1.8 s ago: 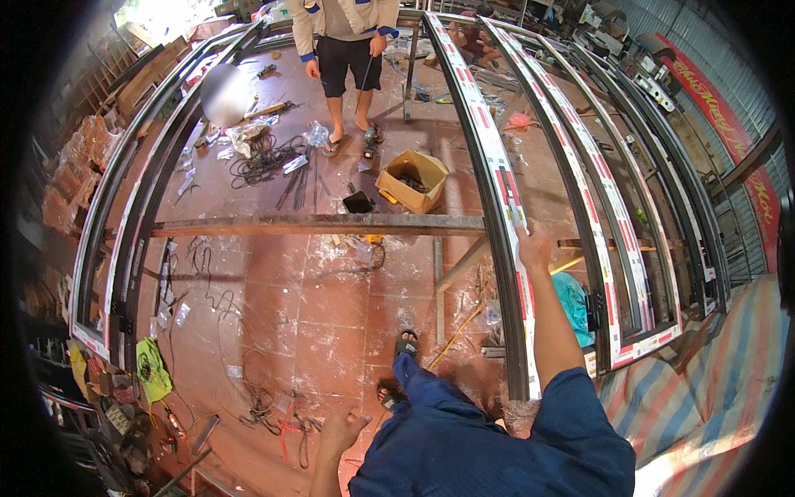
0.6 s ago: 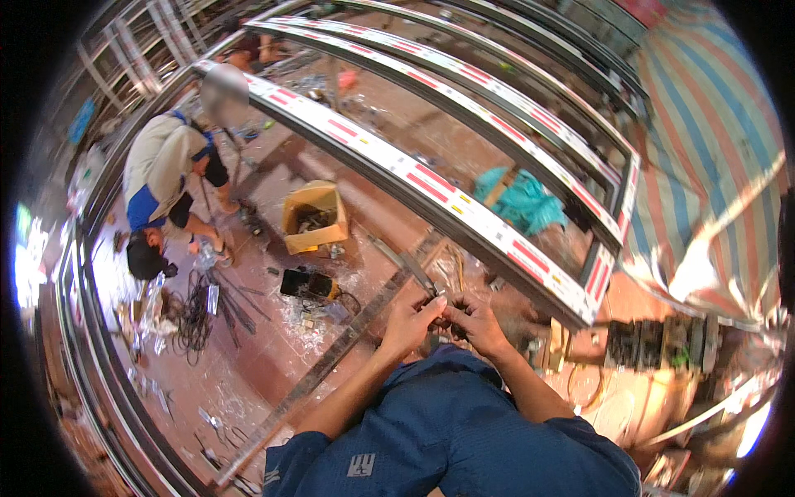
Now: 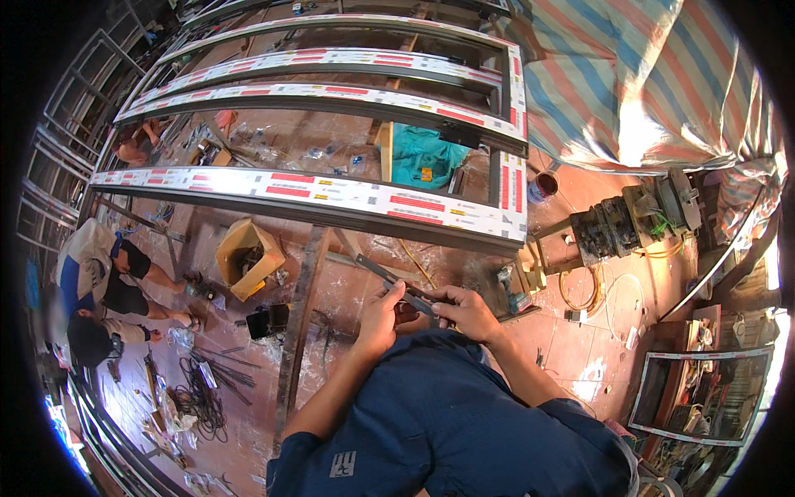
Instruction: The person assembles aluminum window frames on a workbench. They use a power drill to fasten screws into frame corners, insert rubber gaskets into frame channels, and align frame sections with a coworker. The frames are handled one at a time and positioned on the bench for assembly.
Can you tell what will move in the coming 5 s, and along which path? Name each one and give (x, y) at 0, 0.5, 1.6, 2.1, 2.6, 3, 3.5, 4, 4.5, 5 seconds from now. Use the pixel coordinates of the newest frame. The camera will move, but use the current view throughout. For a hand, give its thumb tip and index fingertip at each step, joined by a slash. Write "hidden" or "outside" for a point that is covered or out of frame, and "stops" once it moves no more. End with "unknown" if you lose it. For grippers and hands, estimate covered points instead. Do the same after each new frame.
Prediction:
long dark metal strip: (400, 286) (480, 274) (504, 302) (476, 303) (450, 304) (387, 326) (391, 323) (412, 314) (422, 313) (414, 310)
short gray metal latch bolt: (416, 303) (446, 276) (458, 316) (440, 323) (424, 328) (378, 348) (384, 351) (412, 351) (432, 344) (432, 347)
left hand: (398, 281)/(407, 286) (436, 264)/(439, 265) (454, 294)/(457, 302) (480, 304)/(484, 308) (405, 319)/(416, 320) (359, 341)/(370, 339) (365, 346)/(374, 344) (392, 346)/(402, 343) (412, 339)/(420, 336) (413, 341)/(422, 339)
right hand: (434, 308)/(427, 298) (510, 285)/(503, 279) (545, 310)/(538, 297) (554, 288)/(542, 282) (495, 278)/(496, 283) (428, 292)/(434, 300) (423, 286)/(431, 287) (439, 277)/(434, 261) (424, 259)/(425, 268) (409, 284)/(412, 286)

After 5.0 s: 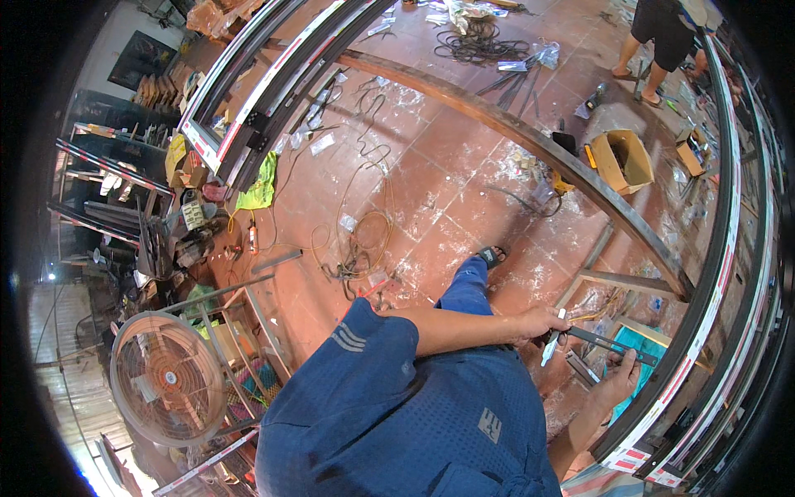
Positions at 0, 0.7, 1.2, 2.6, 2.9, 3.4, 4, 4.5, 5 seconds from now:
long dark metal strip: (609, 344) (605, 327) (604, 364) (603, 393) (581, 423) (568, 461) stops
short gray metal latch bolt: (553, 339) (543, 319) (550, 349) (561, 348) (584, 383) (576, 426) (570, 429) (573, 425) (590, 420)
left hand: (568, 324)/(566, 333) (559, 302)/(559, 312) (567, 348)/(563, 358) (575, 364)/(571, 362) (584, 395)/(582, 389) (587, 431)/(593, 427) (580, 437)/(588, 433) (581, 432)/(594, 430) (584, 429)/(598, 425)
right hand: (636, 352)/(628, 351) (614, 335)/(615, 334) (608, 369)/(612, 367) (580, 374)/(580, 368) (576, 456)/(572, 447) (542, 491)/(541, 484) stops

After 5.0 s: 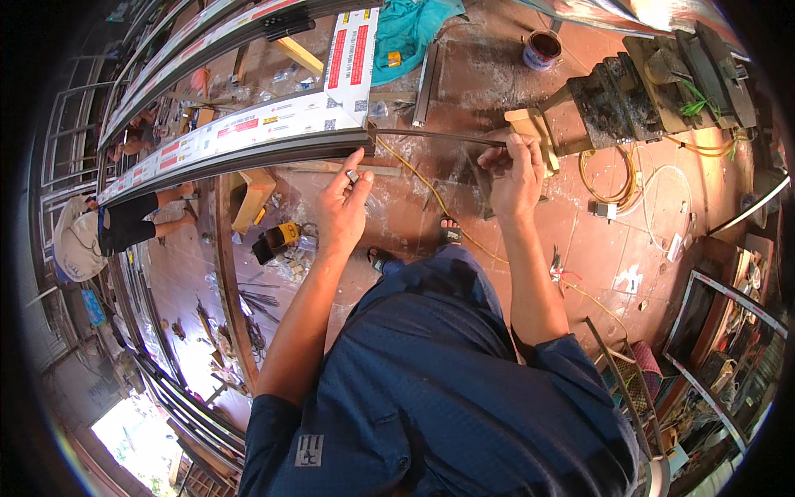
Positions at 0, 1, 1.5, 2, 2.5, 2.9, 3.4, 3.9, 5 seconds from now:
long dark metal strip: (437, 135) (430, 143) (413, 135) (356, 136) (329, 142) (339, 137) (321, 130) (275, 130) (287, 143)
short gray metal latch bolt: (354, 181) (351, 182) (356, 186) (367, 202) (355, 217) (339, 243) (305, 263) (272, 278) (271, 197)
left hand: (370, 176)/(360, 151) (367, 177)/(356, 154) (371, 180)/(360, 154) (371, 188)/(360, 153) (351, 199)/(342, 174) (326, 222)/(327, 208) (286, 247)/(292, 233) (258, 269)/(262, 259) (259, 201)/(259, 197)
right hand: (515, 136)/(506, 144) (503, 140)/(496, 147) (478, 126)/(468, 131) (376, 157)/(410, 116) (352, 196)/(386, 135) (353, 196)/(384, 134) (313, 192)/(353, 133) (269, 188)/(291, 133) (281, 181)/(275, 150)

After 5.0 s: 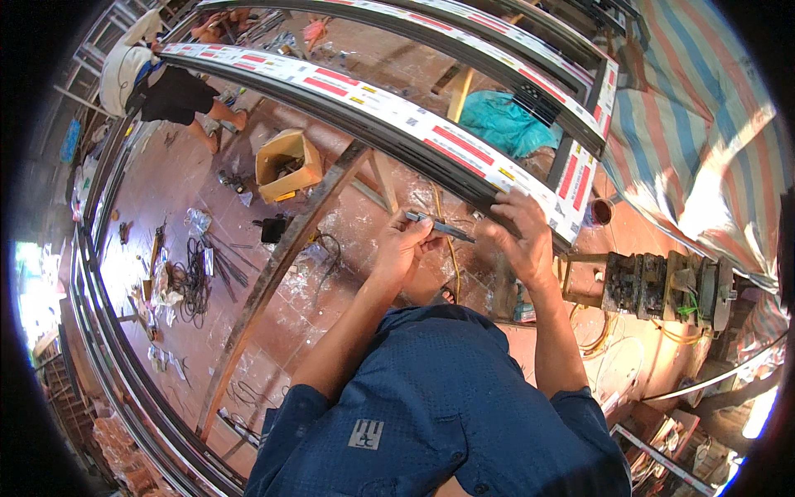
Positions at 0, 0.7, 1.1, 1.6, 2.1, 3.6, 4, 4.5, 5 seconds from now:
short gray metal latch bolt: (440, 227) (499, 234) (488, 239) (497, 246) (524, 256) (540, 251) (536, 245) (536, 249) (541, 258)
left hand: (426, 221)/(424, 216) (475, 236)/(474, 229) (462, 242)/(458, 232) (468, 242)/(470, 232) (464, 217)/(469, 189) (441, 187)/(449, 136) (445, 187)/(452, 135) (446, 189)/(456, 138) (438, 198)/(447, 146)
right hand: (485, 232)/(498, 206) (525, 242)/(525, 241) (502, 244)/(503, 237) (499, 248)/(506, 242) (530, 268)/(534, 267) (536, 256)/(541, 255) (531, 249)/(536, 246) (534, 252)/(539, 250) (545, 260)/(547, 261)

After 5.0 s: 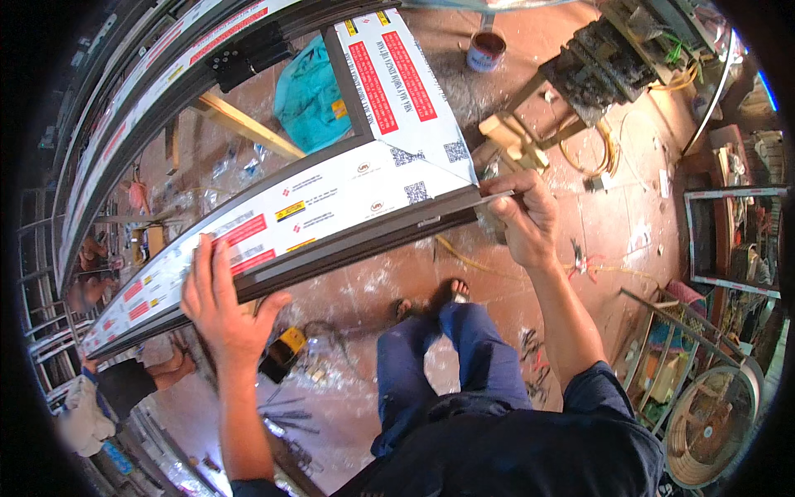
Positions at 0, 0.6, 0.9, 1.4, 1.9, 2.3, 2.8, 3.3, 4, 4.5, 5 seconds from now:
short gray metal latch bolt: (482, 201) (472, 109) (485, 102) (490, 100) (535, 120) (534, 124) (509, 103) (506, 101) (485, 94) (475, 90) (430, 79)
left hand: (288, 293)/(219, 242) (208, 284)/(203, 256) (205, 285)/(202, 260) (229, 284)/(210, 262) (226, 271)/(196, 243) (371, 219)/(316, 176) (415, 205)/(348, 161) (414, 204)/(347, 156) (364, 218)/(337, 163) (358, 221)/(336, 169) (341, 231)/(331, 176)
right hand: (489, 199)/(493, 194) (515, 158)/(507, 151) (532, 156)/(527, 146) (530, 147)/(525, 141) (555, 145)/(548, 135) (563, 162)/(557, 152) (571, 156)/(563, 143) (568, 152)/(560, 137) (535, 157)/(526, 141) (533, 158)/(522, 141) (514, 170)/(501, 147)

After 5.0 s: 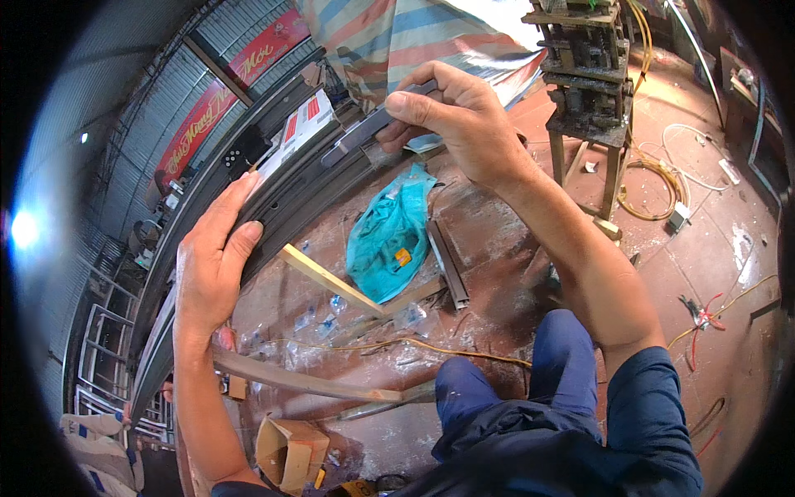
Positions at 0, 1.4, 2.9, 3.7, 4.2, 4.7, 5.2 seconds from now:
short gray metal latch bolt: (373, 125) (306, 185) (276, 220) (291, 201) stops
left hand: (255, 224)/(251, 176) (203, 288)/(194, 259) (220, 330)/(178, 332) (220, 335)/(172, 337) (320, 243)/(251, 211) (333, 247)/(268, 208) (335, 246)/(269, 210)
right hand: (392, 99)/(390, 102) (343, 188)/(358, 141) (379, 221)/(395, 123) (467, 305)/(472, 277) (378, 162)/(377, 118) (387, 156)/(385, 113) (394, 147)/(387, 107)

